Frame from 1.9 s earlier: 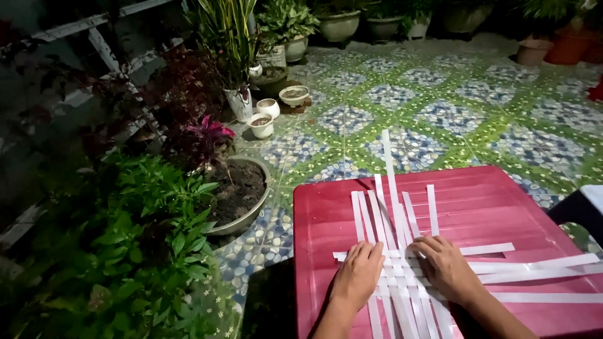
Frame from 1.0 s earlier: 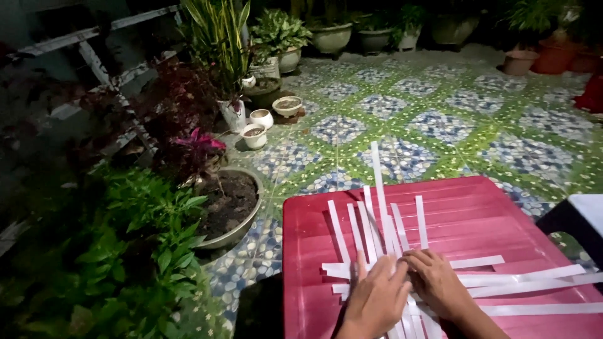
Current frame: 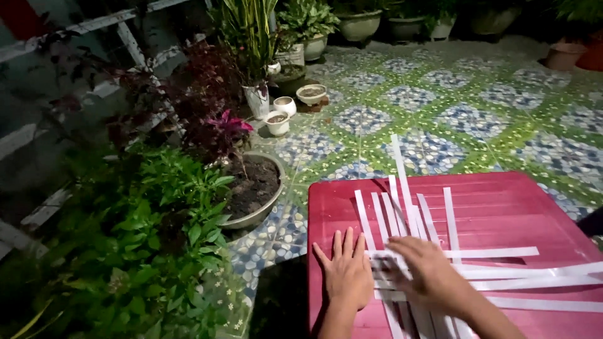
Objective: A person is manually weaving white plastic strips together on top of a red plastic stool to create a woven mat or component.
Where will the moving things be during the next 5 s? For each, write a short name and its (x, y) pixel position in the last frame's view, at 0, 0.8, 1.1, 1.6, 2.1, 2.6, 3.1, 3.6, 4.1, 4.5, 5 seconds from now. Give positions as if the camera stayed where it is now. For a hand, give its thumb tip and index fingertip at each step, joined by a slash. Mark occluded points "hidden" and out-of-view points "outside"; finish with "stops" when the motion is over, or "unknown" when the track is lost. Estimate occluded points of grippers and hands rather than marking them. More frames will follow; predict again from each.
left hand: (368, 255)/(363, 234) (373, 258)/(370, 236) (371, 258)/(370, 236) (377, 243)/(364, 226) (378, 250)/(368, 232) (378, 251)/(368, 232) (378, 253)/(369, 232) stops
right hand: (393, 279)/(385, 247) (381, 304)/(384, 261) (381, 310)/(374, 248) (380, 315)/(377, 248) (380, 317)/(372, 248) (385, 316)/(379, 249) (406, 304)/(400, 246) outside/(425, 297) outside/(442, 303) (432, 264)/(434, 241) (431, 269)/(427, 259)

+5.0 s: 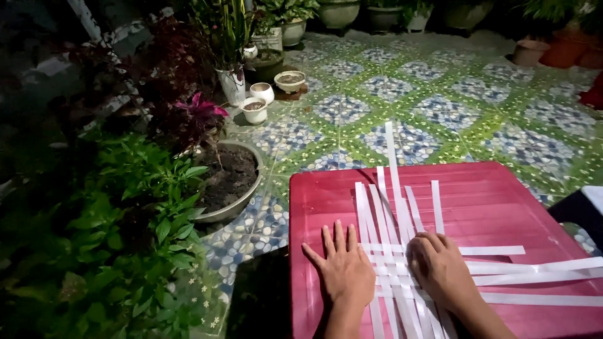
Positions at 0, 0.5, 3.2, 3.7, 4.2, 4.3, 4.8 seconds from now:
left hand: (361, 248)/(353, 226) (359, 255)/(361, 250) unknown

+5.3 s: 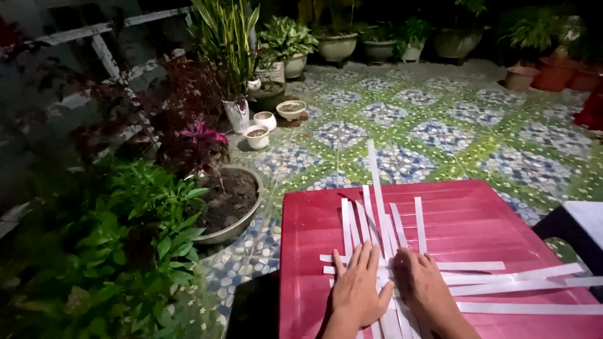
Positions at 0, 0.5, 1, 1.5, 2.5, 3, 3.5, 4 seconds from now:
left hand: (392, 282)/(378, 247) (384, 277)/(380, 267) (373, 276)/(379, 268) stops
right hand: (399, 276)/(397, 257) (403, 272)/(399, 263) (401, 273)/(398, 266) (399, 269)/(402, 267) (421, 306)/(423, 257) (434, 316)/(434, 254) (438, 327)/(428, 254) (439, 329)/(421, 255)

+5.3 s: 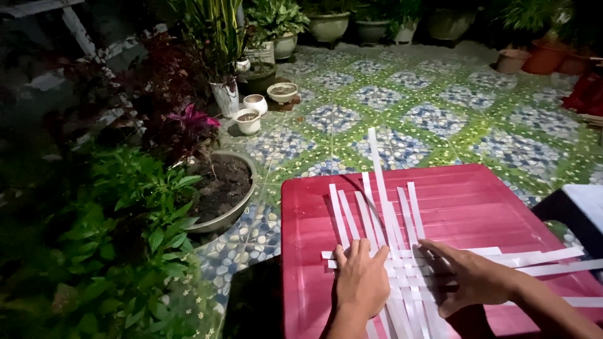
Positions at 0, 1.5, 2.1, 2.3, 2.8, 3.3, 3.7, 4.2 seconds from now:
right hand: (442, 314)/(418, 242) (450, 302)/(424, 253) (450, 297)/(422, 254) (449, 296)/(423, 253) (446, 304)/(424, 243) (441, 305)/(420, 241) stops

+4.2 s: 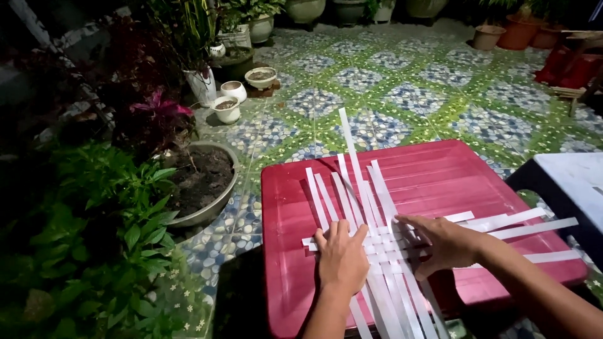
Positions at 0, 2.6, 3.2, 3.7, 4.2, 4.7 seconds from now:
woven white plastic strips: (381, 249) (369, 245) stops

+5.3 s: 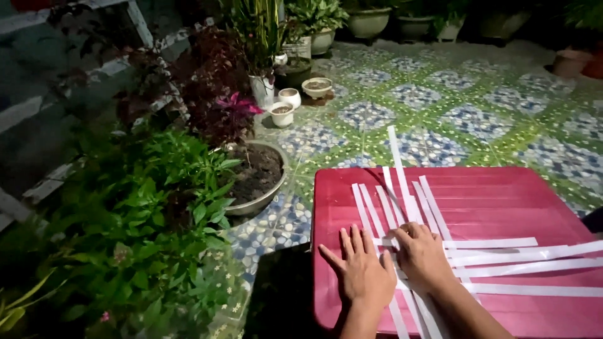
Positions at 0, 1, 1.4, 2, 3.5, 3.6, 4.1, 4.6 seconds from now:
woven white plastic strips: (405, 260) (408, 264) (407, 263) (415, 263) stops
left hand: (389, 249)/(365, 227) (380, 248)/(365, 226) (376, 251)/(366, 226) stops
right hand: (399, 249)/(390, 237) (405, 251)/(394, 245) (405, 247)/(391, 244) (401, 321)/(395, 289) outside/(395, 307) outside/(396, 310) outside/(396, 313) outside/(403, 325)

